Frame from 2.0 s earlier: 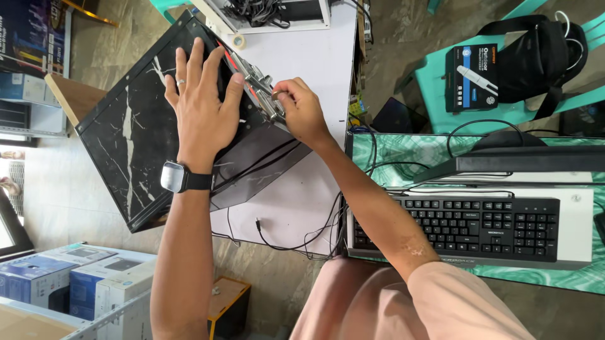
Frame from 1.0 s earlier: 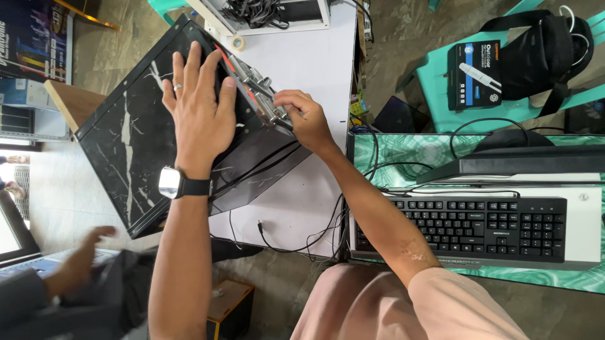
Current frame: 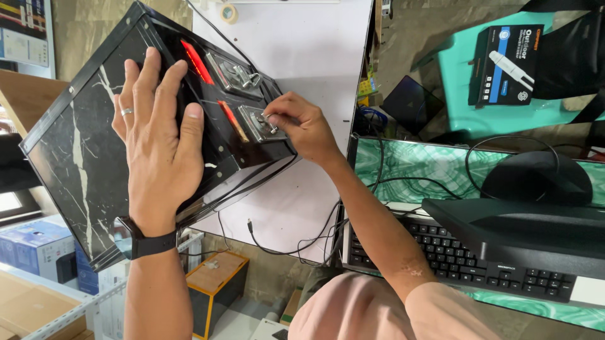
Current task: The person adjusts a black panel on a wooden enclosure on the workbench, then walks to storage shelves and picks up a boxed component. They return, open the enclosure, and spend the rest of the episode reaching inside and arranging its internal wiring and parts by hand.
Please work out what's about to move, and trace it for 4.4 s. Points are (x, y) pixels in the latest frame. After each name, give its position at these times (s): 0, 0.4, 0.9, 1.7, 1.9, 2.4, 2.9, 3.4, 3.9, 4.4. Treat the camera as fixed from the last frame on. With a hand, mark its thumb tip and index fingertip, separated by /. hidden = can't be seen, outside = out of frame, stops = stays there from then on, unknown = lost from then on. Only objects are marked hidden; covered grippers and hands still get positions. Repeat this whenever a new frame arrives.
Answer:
right hand: (271, 120)/(268, 116) (272, 124)/(264, 115) (283, 125)/(276, 117) (274, 117)/(271, 114) (288, 126)/(268, 116) (285, 120)/(277, 110) (285, 119)/(279, 113) (245, 68)/(237, 54) (262, 82)/(252, 67) (270, 81)/(259, 73)

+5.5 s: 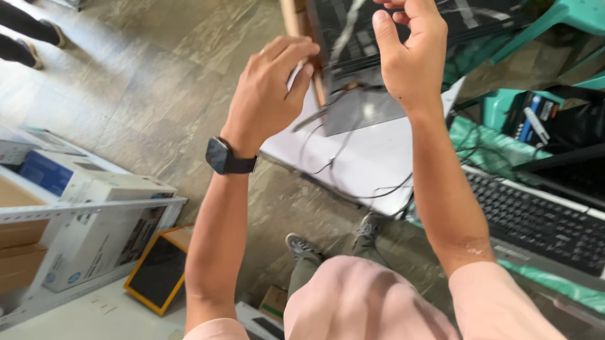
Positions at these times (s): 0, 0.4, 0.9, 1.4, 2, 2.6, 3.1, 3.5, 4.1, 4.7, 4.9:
black power cord with white plug: hidden hidden hidden hidden outside outside outside outside outside outside (358, 2)
left hand: (307, 67)/(313, 51) (174, 132)/(180, 116) (197, 70)/(205, 60) (248, 68)/(256, 64) (240, 78)/(252, 78) (273, 76)/(282, 79) (289, 86)/(299, 86) (272, 53)/(283, 53) outside outside outside
right hand: (380, 16)/outside (269, 18)/(265, 11) (218, 17)/(219, 13) (282, 73)/(284, 76) (329, 86)/(331, 87) (357, 105)/(358, 105) (322, 109)/(322, 108) (277, 64)/(283, 63) outside outside outside

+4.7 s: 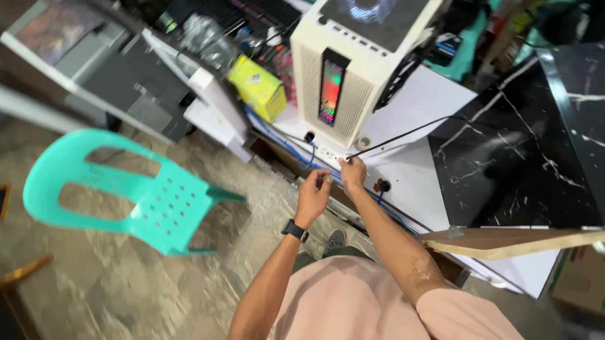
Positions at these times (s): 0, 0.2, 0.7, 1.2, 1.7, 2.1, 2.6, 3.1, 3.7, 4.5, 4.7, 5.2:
black power cord with white plug: (346, 159) (357, 158) (391, 117) (391, 117) (391, 117) (391, 117) hidden hidden hidden hidden hidden hidden
left hand: (331, 177)/(329, 172) (336, 173)/(335, 171) (363, 181)/(368, 173) (499, 237)/(513, 234) outside outside outside (577, 160)/(568, 155) outside outside outside outside
right hand: (335, 152)/(345, 147) (352, 148)/(355, 149) (375, 173)/(373, 168) (507, 239)/(518, 237) outside outside outside outside outside outside outside outside

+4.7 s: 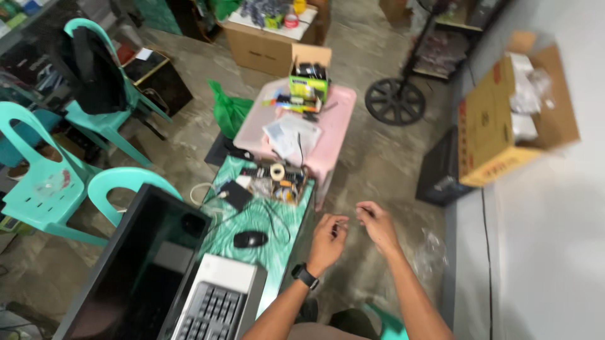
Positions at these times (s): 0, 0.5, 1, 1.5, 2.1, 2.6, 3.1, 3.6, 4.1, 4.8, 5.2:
left hand: (345, 225)/(347, 217) (375, 111)/(371, 107) (361, 57)/(352, 57) (338, 14)/(337, 18) outside outside outside outside outside outside outside
right hand: (358, 208)/(355, 204) (389, 118)/(387, 117) (371, 63)/(369, 63) (343, 2)/(341, 4) outside outside outside outside outside outside outside

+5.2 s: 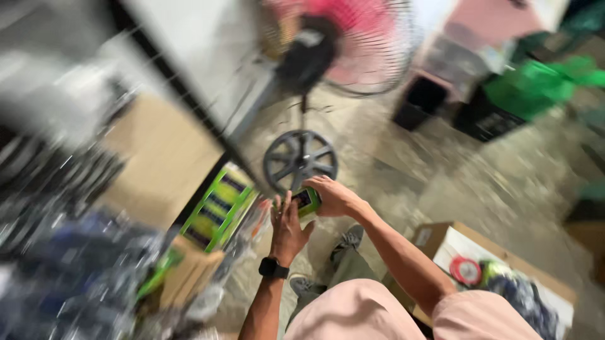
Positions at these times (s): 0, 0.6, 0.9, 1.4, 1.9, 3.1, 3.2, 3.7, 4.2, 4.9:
green product box: (304, 202) (448, 161) (496, 156) (545, 120) outside outside outside outside outside outside
left hand: (315, 219)/(297, 192) (447, 174)/(448, 147) (491, 165)/(496, 145) (530, 138)/(553, 102) outside outside outside outside outside outside
right hand: (317, 212)/(303, 184) (456, 174)/(455, 148) (506, 166)/(509, 142) (552, 121)/(553, 104) outside outside outside outside outside outside

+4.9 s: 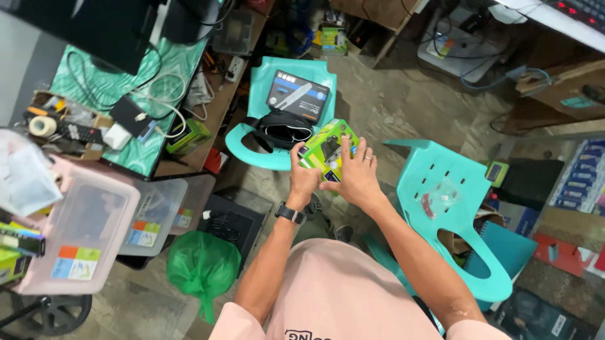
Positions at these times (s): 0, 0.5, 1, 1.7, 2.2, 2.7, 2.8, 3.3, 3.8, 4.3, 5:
green product box: (329, 151) (382, 161) (377, 171) (396, 174) (402, 197) (372, 220) (362, 225) (332, 244) (296, 247) (241, 282) outside
left hand: (321, 168)/(305, 137) (355, 179)/(363, 143) (348, 163)/(354, 132) (407, 199)/(422, 186) (411, 211)/(418, 190) (371, 220)/(362, 191) (359, 223)/(350, 196) (329, 242)/(319, 223) (285, 245)/(278, 237) (228, 286)/(216, 282) outside
right hand: (321, 189)/(348, 136) (363, 190)/(409, 148) (387, 187)/(408, 162) (398, 189)/(411, 165) (404, 212)/(421, 179) (379, 231)/(380, 190) (370, 235)/(369, 195) (343, 249)/(337, 209) (305, 254)/(301, 206) (251, 290)/(242, 242) outside/(189, 339)

